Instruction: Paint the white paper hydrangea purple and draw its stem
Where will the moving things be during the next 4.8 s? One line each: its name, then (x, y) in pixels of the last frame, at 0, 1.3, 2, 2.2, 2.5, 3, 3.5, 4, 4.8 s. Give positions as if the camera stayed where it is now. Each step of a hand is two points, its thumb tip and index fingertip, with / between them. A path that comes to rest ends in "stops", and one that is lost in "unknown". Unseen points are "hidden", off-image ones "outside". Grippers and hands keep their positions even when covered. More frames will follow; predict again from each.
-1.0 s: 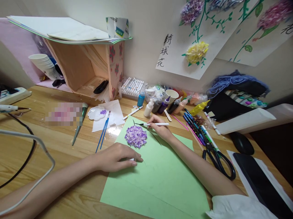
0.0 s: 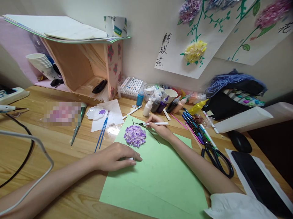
white brush pen: (155, 123) (157, 124) (165, 127) (173, 135) (174, 135) (174, 133) stops
green sheet with purple paper hydrangea: (148, 164) (148, 164) (151, 167) (151, 170) (152, 168) stops
left hand: (135, 163)/(142, 163) (136, 163)/(142, 162) (133, 165)/(139, 164) (134, 166)/(136, 164) (136, 163)/(133, 161) stops
right hand: (149, 124)/(149, 124) (152, 123)/(151, 124) (161, 124)/(161, 127) (167, 131)/(165, 134) (164, 131)/(164, 134) (162, 127)/(167, 134) (163, 127)/(168, 135) (163, 126)/(167, 134) (164, 127)/(169, 136)

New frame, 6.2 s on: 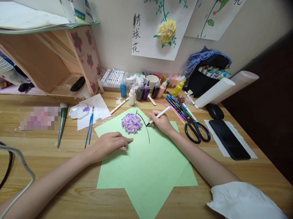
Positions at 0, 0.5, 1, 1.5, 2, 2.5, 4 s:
white brush pen: (159, 115) (159, 115) (159, 116) (159, 117) (160, 116) (161, 111) (167, 120)
left hand: (126, 148)/(126, 148) (126, 148)/(126, 148) (126, 148)/(126, 148) (125, 147)/(125, 149) (127, 153)/(127, 153) (148, 198)/(143, 186) (149, 165)/(152, 164)
right hand: (148, 113)/(154, 121) (148, 112)/(154, 120) (148, 115)/(155, 122) (147, 116)/(155, 123) (148, 114)/(155, 122) (150, 109)/(154, 116) (157, 123)/(163, 124)

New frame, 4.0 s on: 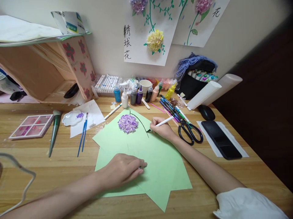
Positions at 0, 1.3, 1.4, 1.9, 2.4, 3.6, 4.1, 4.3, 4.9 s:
white brush pen: (161, 123) (161, 124) (162, 124) (162, 124) (159, 124) (162, 122) (149, 112) stops
right hand: (151, 126)/(157, 128) (151, 128)/(157, 129) (151, 129)/(157, 130) (148, 126)/(152, 127) (149, 126)/(150, 126) (150, 124)/(151, 125) (137, 111)/(143, 115) (139, 112)/(144, 116) (142, 114)/(146, 116)

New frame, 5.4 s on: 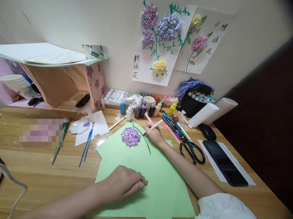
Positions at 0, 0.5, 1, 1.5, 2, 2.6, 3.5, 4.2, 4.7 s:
white brush pen: (154, 127) (154, 126) (154, 126) (153, 126) (154, 126) (153, 129) (181, 171) (156, 139) (159, 144)
left hand: (143, 183)/(143, 187) (143, 183)/(144, 187) (143, 183)/(145, 187) (143, 183)/(144, 187) (143, 183)/(144, 188) (143, 182)/(144, 186) (162, 211)/(155, 201) (147, 193)/(147, 183) (146, 188)/(148, 179)
right hand: (146, 129)/(151, 131) (147, 129)/(151, 131) (147, 129)/(152, 131) (147, 131)/(152, 132) (148, 129)/(152, 131) (146, 133)/(153, 133) (170, 171)/(169, 157) (152, 136)/(146, 137) (145, 140)/(150, 148)

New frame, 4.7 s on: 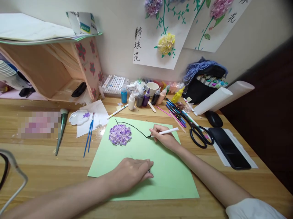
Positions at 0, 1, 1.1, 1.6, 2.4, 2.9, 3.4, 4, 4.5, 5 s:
white brush pen: (163, 133) (164, 132) (163, 132) (164, 132) (154, 131) (149, 125) (152, 126) (157, 128) (161, 132) (165, 133)
right hand: (149, 129)/(154, 137) (150, 129)/(156, 138) (150, 129)/(155, 137) (150, 129)/(157, 138) (145, 131)/(143, 130) (142, 128)/(141, 127) (143, 128)/(144, 129) (148, 131)/(149, 132) (153, 134)/(154, 135) (155, 136)/(158, 138)

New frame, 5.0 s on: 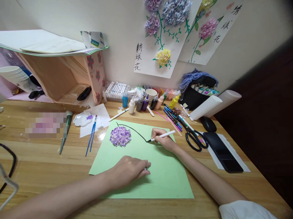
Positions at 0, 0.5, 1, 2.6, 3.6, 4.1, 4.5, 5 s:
white brush pen: (162, 136) (162, 135) (162, 131) hidden (171, 144) (173, 148) (174, 149) (172, 153)
small white pen cap: (146, 168) (146, 169) hidden (148, 143) (146, 141) (148, 143) (150, 147) (151, 152)
left hand: (149, 172)/(149, 167) (149, 172)/(149, 167) (154, 174)/(153, 166) (149, 145)/(149, 144) (147, 142)/(147, 143) (149, 144)/(150, 145) (152, 147)/(152, 149) (153, 150)/(149, 158)

